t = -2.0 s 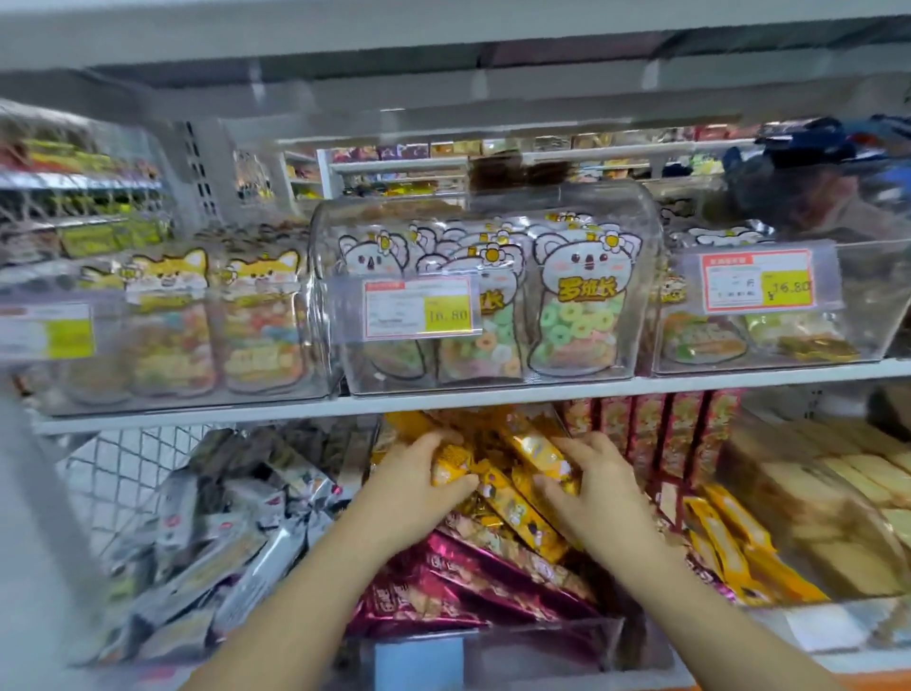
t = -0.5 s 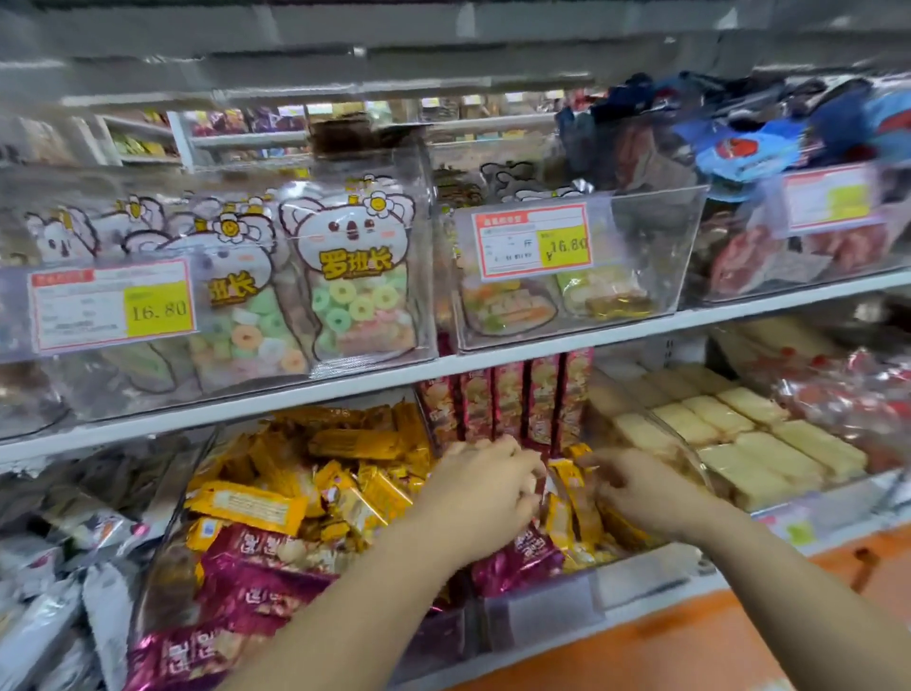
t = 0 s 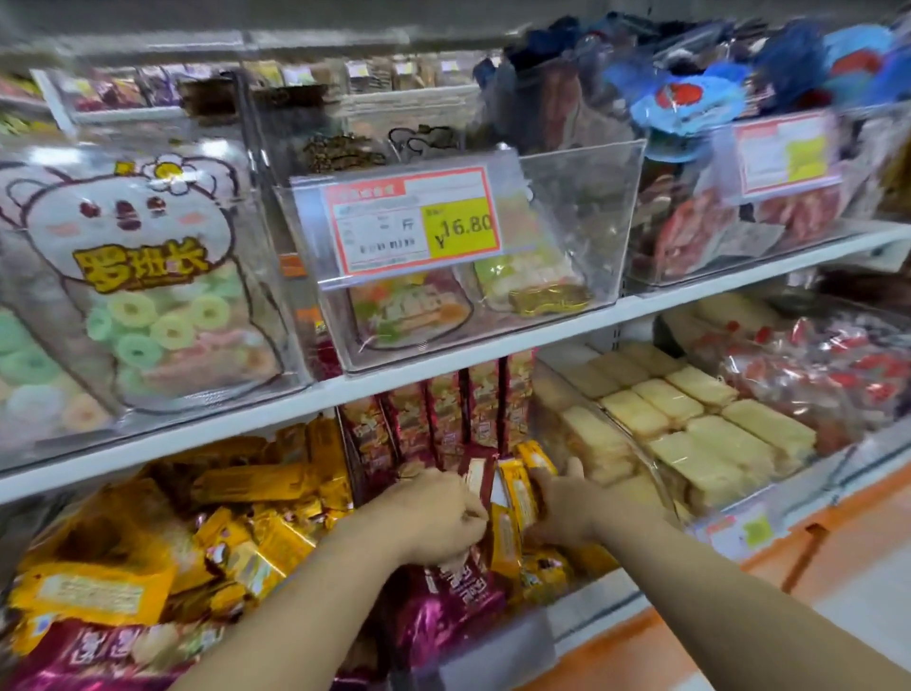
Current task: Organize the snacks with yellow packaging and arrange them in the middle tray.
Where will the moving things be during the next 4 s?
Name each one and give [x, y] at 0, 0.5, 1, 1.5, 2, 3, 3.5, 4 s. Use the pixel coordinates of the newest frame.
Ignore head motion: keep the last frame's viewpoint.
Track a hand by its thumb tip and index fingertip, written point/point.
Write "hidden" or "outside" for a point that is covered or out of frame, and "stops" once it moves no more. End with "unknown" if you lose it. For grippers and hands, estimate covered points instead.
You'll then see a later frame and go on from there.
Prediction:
bunch of yellow snack bars: [532, 492] [525, 487] [606, 443] [665, 452] [671, 452] [313, 534] [115, 543] [44, 603]
yellow snack bar: [504, 539] [504, 539] [515, 530] [516, 490] [506, 484] [173, 544] [87, 611] outside
magenta snack pack: [100, 655] [100, 655] [100, 655] [100, 655] [100, 655] [100, 655] [100, 655] outside
left hand: [478, 516]/[478, 530] [482, 512]/[489, 517] [528, 535]/[541, 509] [548, 566]/[521, 549] [554, 560]/[524, 542] [197, 581]/[186, 509] [57, 598]/[31, 521] outside
right hand: [517, 531]/[531, 464] [527, 508]/[531, 477] [598, 457]/[582, 424] [638, 469]/[628, 430] [639, 465]/[634, 428] [296, 509]/[314, 477] [162, 574]/[162, 488] outside

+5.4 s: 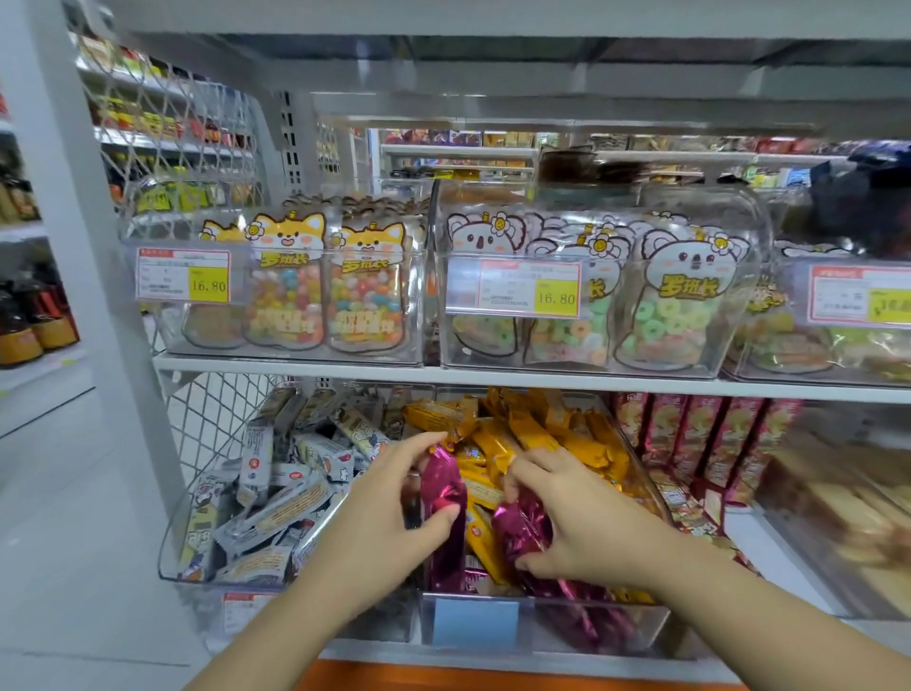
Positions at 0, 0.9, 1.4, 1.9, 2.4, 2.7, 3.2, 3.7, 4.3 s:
magenta snack pack: [443, 513] [534, 443] [763, 485] [839, 571] [811, 592] [820, 575] [811, 567] stops
bunch of magenta snack packs: [541, 549] [640, 455] [873, 496] [847, 531] [797, 528] [819, 530] stops
magenta snack pack: hidden hidden hidden [480, 572] [480, 572] [480, 572] [467, 572] [453, 573] [454, 578]
left hand: [466, 504]/[461, 435] [608, 493]/[621, 395] [884, 537]/[910, 469] [859, 580]/[892, 583] [841, 574]/[856, 592] [882, 611]/outside [593, 511]/[616, 494] [427, 497]/[457, 489] [399, 499]/[425, 494]
right hand: [511, 561]/[505, 499] [674, 469]/[747, 405] outside outside [903, 642]/[891, 611] outside/[906, 581] [665, 538]/[654, 531] [468, 549]/[446, 537] [460, 568]/[439, 566]

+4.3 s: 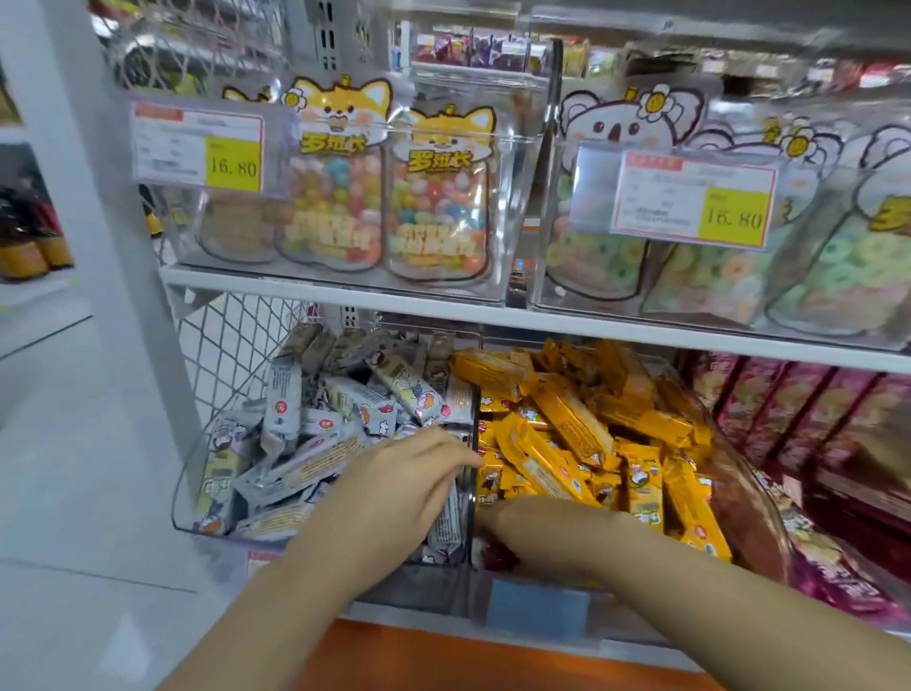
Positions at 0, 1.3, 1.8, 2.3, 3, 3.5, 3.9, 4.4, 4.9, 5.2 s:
magenta snack pack: [495, 549] outside outside outside outside stops
magenta snack pack: outside outside outside [838, 502] outside outside outside outside outside outside
pair of yellow snack bars: hidden hidden hidden hidden hidden hidden hidden hidden [792, 536] [812, 553]
left hand: [455, 465]/[483, 461] [766, 525]/[774, 520] [909, 532]/[908, 517] [839, 548]/[819, 532] outside [831, 560]/[853, 549] [808, 557]/[846, 558] outside [815, 498]/[820, 466] [823, 593]/[771, 477]
right hand: [505, 539]/[480, 535] outside outside outside outside outside outside outside outside outside

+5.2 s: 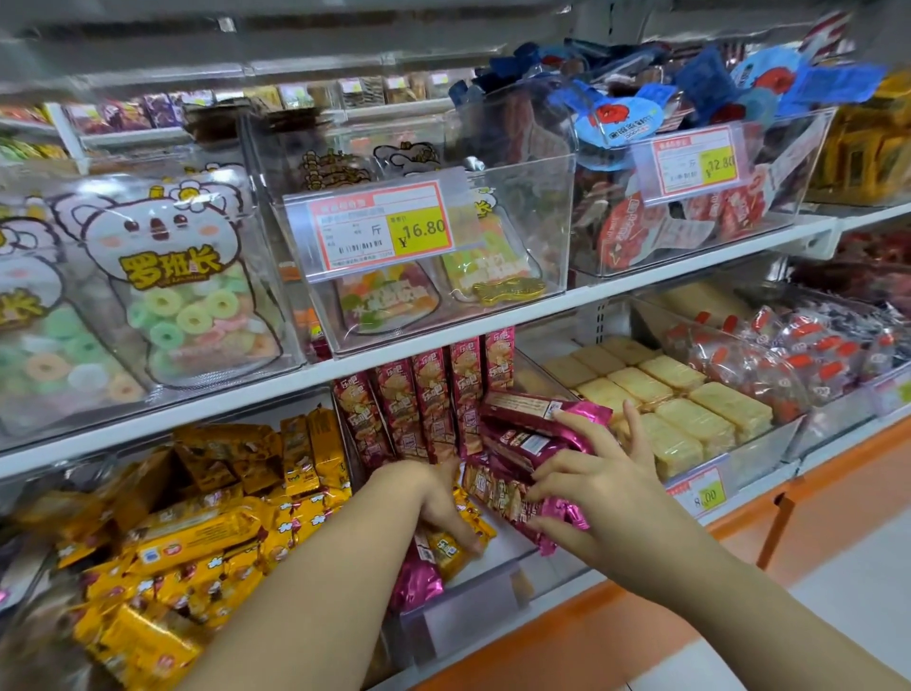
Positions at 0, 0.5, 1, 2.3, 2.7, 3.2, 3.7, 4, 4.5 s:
magenta snack pack: [512, 502] [512, 498] [516, 503] [514, 514] [456, 502] [374, 574] [437, 504] [445, 517] [445, 517]
pair of yellow snack bars: [467, 516] [469, 518] [469, 510] [481, 450] [285, 504] [129, 658] hidden hidden hidden
magenta snack pack: [417, 570] [417, 570] [417, 570] [417, 570] [417, 570] [417, 570] [417, 570] [417, 570] [411, 480]
left hand: [481, 548]/[454, 450] [479, 549]/[453, 444] [485, 539]/[455, 439] [491, 471]/[498, 440] [345, 516]/[351, 471] outside/[185, 599] [298, 556]/[310, 507] [376, 539]/[396, 515] [377, 544]/[396, 530]
right hand: [530, 512]/[531, 506] [526, 514]/[536, 509] [531, 543]/[542, 512] [515, 516]/[507, 502] [447, 543]/[442, 535] [370, 573]/[361, 577] [451, 515]/[436, 505] [419, 556]/[417, 509] [495, 482]/[479, 474]

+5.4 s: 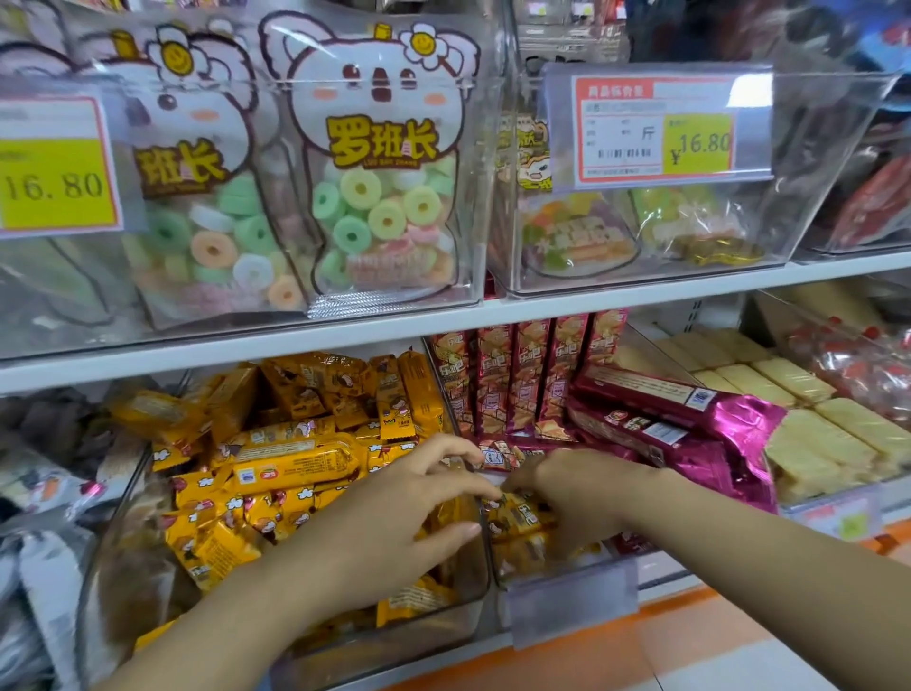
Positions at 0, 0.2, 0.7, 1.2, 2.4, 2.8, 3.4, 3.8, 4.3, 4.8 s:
bunch of yellow snack bars: [521, 527] [518, 531] [528, 487] [327, 537] [189, 514] [254, 525] hidden hidden hidden hidden
magenta snack pack: [505, 453] [505, 453] [505, 453] [505, 453] [505, 453] [505, 453] [538, 486] [526, 481] [505, 424] [461, 384]
left hand: [494, 524]/[519, 497] [493, 523]/[523, 495] [483, 508]/[508, 478] [258, 588]/[288, 528] [181, 590]/[167, 489] [212, 577]/[230, 516] [481, 504]/[496, 454] [465, 503]/[499, 458] [451, 494]/[494, 459] [442, 458]/[490, 436]
right hand: [545, 544]/[496, 482] [554, 544]/[500, 476] [546, 545]/[531, 463] [339, 612]/[347, 419] [225, 500]/[214, 434] [305, 515]/[281, 471] [582, 490]/[566, 460] [552, 488]/[548, 462] [512, 384]/[534, 341] [457, 359]/[478, 320]

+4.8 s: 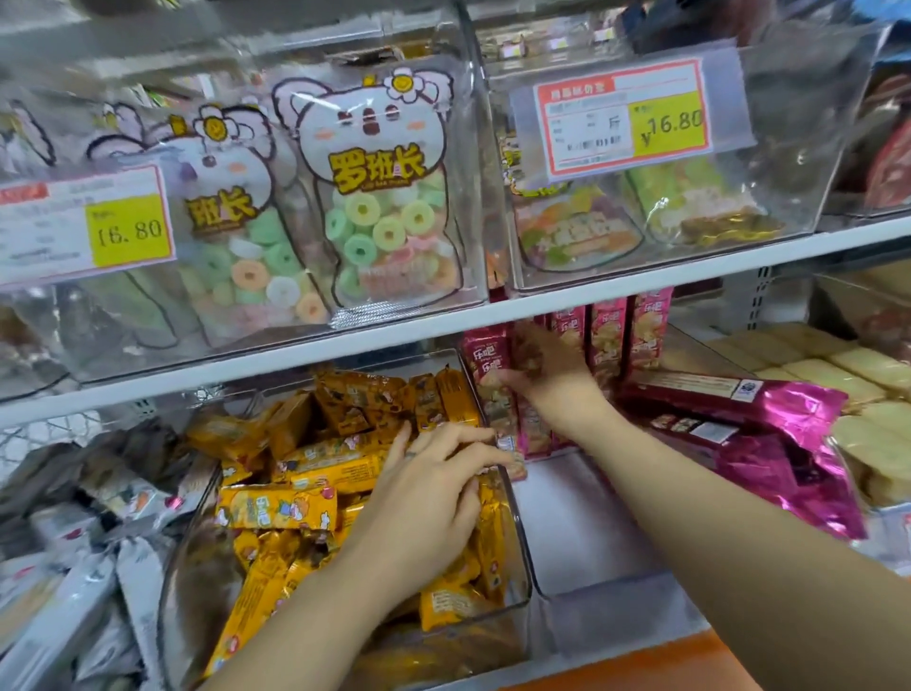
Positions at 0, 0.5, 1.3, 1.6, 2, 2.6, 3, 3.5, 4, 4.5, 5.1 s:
magenta snack pack: hidden hidden hidden hidden hidden [753, 421] [753, 421] [668, 418] [696, 433] [755, 475] [703, 417]
magenta snack pack: [733, 399] [733, 399] [708, 375] [637, 478] [603, 473] [562, 403] [533, 400] [538, 393] stops
magenta snack pack: hidden hidden hidden hidden hidden hidden hidden hidden [682, 454] [722, 472] [590, 415]
left hand: [476, 465]/[521, 441] [475, 475]/[518, 439] [528, 455]/[554, 411] [649, 484]/[636, 378] [610, 463]/[604, 395] [524, 402]/[523, 360] [502, 401]/[516, 370] [539, 404]/[559, 378] [662, 478]/[682, 427] [777, 507]/[742, 431] [646, 410]/[594, 378]
right hand: [488, 372]/[508, 333] [514, 384]/[525, 354] [739, 392]/[726, 354] [670, 399]/[696, 389] [612, 411]/[634, 345] [547, 411]/[563, 375] [530, 402]/[542, 374] [645, 418]/[658, 392] [740, 435]/[718, 407] [726, 414]/[736, 432] [755, 407]/[758, 371]

